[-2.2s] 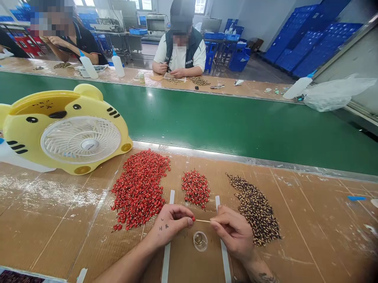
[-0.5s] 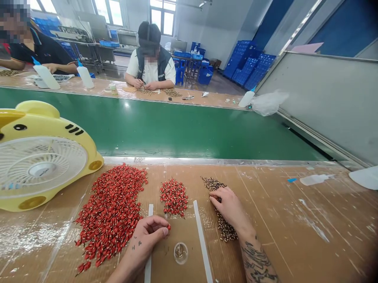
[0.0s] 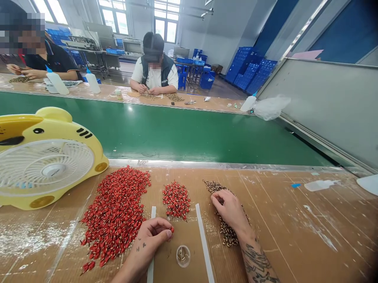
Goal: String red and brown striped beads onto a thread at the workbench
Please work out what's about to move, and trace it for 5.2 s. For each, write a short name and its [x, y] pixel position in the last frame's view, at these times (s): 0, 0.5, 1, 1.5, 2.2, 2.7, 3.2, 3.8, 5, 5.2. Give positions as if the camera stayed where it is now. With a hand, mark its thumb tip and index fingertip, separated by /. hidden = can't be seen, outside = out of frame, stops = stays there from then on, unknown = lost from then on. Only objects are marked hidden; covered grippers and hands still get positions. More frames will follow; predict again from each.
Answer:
brown striped bead: hidden hidden hidden [188, 226] [178, 229] [177, 229] [178, 232] [176, 229] hidden hidden
left hand: [172, 232]/[171, 231] [172, 231]/[171, 231] [173, 230]/[171, 229] [173, 232]/[172, 229] [172, 231]/[178, 232] [172, 233]/[176, 233] [173, 234]/[178, 234] [172, 231]/[175, 233] [94, 248]/[97, 243] [85, 275]/[90, 261]
right hand: [214, 197]/[213, 202] [217, 215]/[216, 219] [219, 221]/[216, 227] [194, 229]/[193, 233] [178, 230]/[179, 233] [177, 230]/[179, 235] [178, 232]/[177, 233] [175, 230]/[175, 233] [181, 250]/[178, 242] [180, 254]/[180, 249]

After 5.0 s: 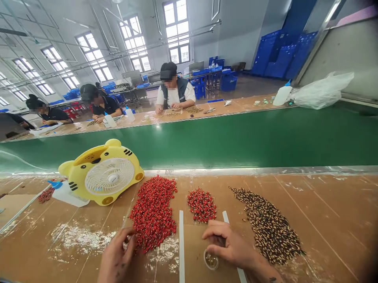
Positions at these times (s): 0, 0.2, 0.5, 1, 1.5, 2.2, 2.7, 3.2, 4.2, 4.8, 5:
thin wooden toothpick: [211, 256] [211, 255] [209, 256] [209, 255] [210, 258] [209, 256] [213, 233] [212, 233] [209, 255] stops
small red bead: hidden hidden hidden [140, 252] [198, 228] [199, 229] [203, 232] [201, 230] [198, 225] stops
brown striped bead: hidden hidden hidden hidden hidden hidden hidden hidden hidden [233, 202] [213, 214]
left hand: [138, 236]/[140, 233] [134, 256]/[137, 247] [134, 251]/[140, 251] [139, 247]/[140, 246] [199, 229]/[199, 223] [199, 230]/[199, 228] [202, 234]/[204, 231] [201, 233]/[202, 230] [199, 226]/[199, 225] stops
right hand: [205, 247]/[204, 242] [205, 251]/[207, 249] [205, 248]/[211, 254] [206, 247]/[209, 252] [208, 254]/[213, 258] [207, 250]/[215, 260] [219, 230]/[220, 236] [215, 231]/[217, 238] [244, 209]/[242, 210] [234, 204]/[235, 205] [217, 216]/[215, 217]

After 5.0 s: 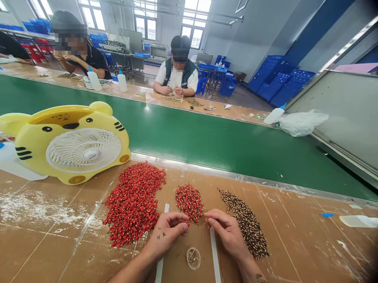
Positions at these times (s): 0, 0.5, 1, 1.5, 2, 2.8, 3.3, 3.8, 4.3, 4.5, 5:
small red bead: [188, 224] [191, 226] [193, 228] [193, 229] [192, 231] hidden hidden hidden hidden hidden hidden
small red bead: hidden hidden hidden hidden hidden hidden hidden hidden [184, 233] [194, 229] [190, 229]
brown striped bead: [204, 215] [194, 226] [194, 227] [194, 229] [193, 231] hidden hidden hidden hidden hidden hidden
left hand: [190, 226]/[190, 222] [191, 229]/[192, 226] [191, 230]/[194, 230] [191, 231]/[195, 231] [188, 233]/[191, 236] [152, 218]/[156, 215] [114, 250]/[116, 242] [111, 250]/[112, 254] [182, 237]/[181, 238] [193, 232]/[192, 234] [191, 231]/[189, 233]
right hand: [209, 218]/[205, 218] [197, 227]/[195, 226] [195, 227]/[193, 229] [195, 230]/[193, 232] [193, 232]/[192, 237] [198, 232]/[194, 231] [193, 248]/[194, 250] [193, 251]/[197, 256] [194, 255]/[198, 258] [194, 255]/[198, 258] [197, 253]/[203, 260]

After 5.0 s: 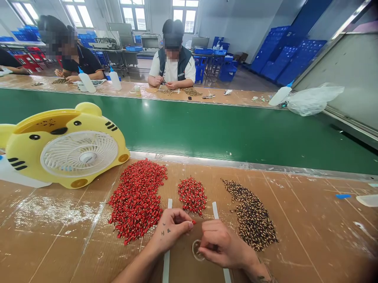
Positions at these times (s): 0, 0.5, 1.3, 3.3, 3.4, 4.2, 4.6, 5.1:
thin wooden toothpick: [199, 251] [205, 226] hidden hidden hidden hidden [201, 248] [201, 248]
right hand: [201, 246]/[208, 251] [215, 225]/[216, 233] unknown

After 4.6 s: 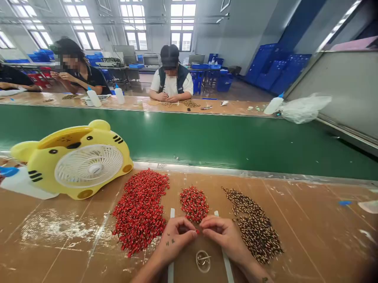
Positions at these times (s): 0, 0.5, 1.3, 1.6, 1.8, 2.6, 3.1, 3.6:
left hand: [199, 233]/[195, 236] [198, 234]/[195, 236] [193, 229]/[196, 233] [192, 230]/[196, 234] [192, 230]/[196, 234] [196, 233]/[198, 236] [196, 232]/[198, 236] [195, 226]/[197, 228]
right hand: [203, 230]/[201, 230] [201, 231]/[198, 225] [203, 226]/[196, 218] [204, 228]/[196, 220] [204, 229]/[195, 222] [201, 232]/[199, 236] [199, 231]/[198, 237] [200, 226]/[196, 228]

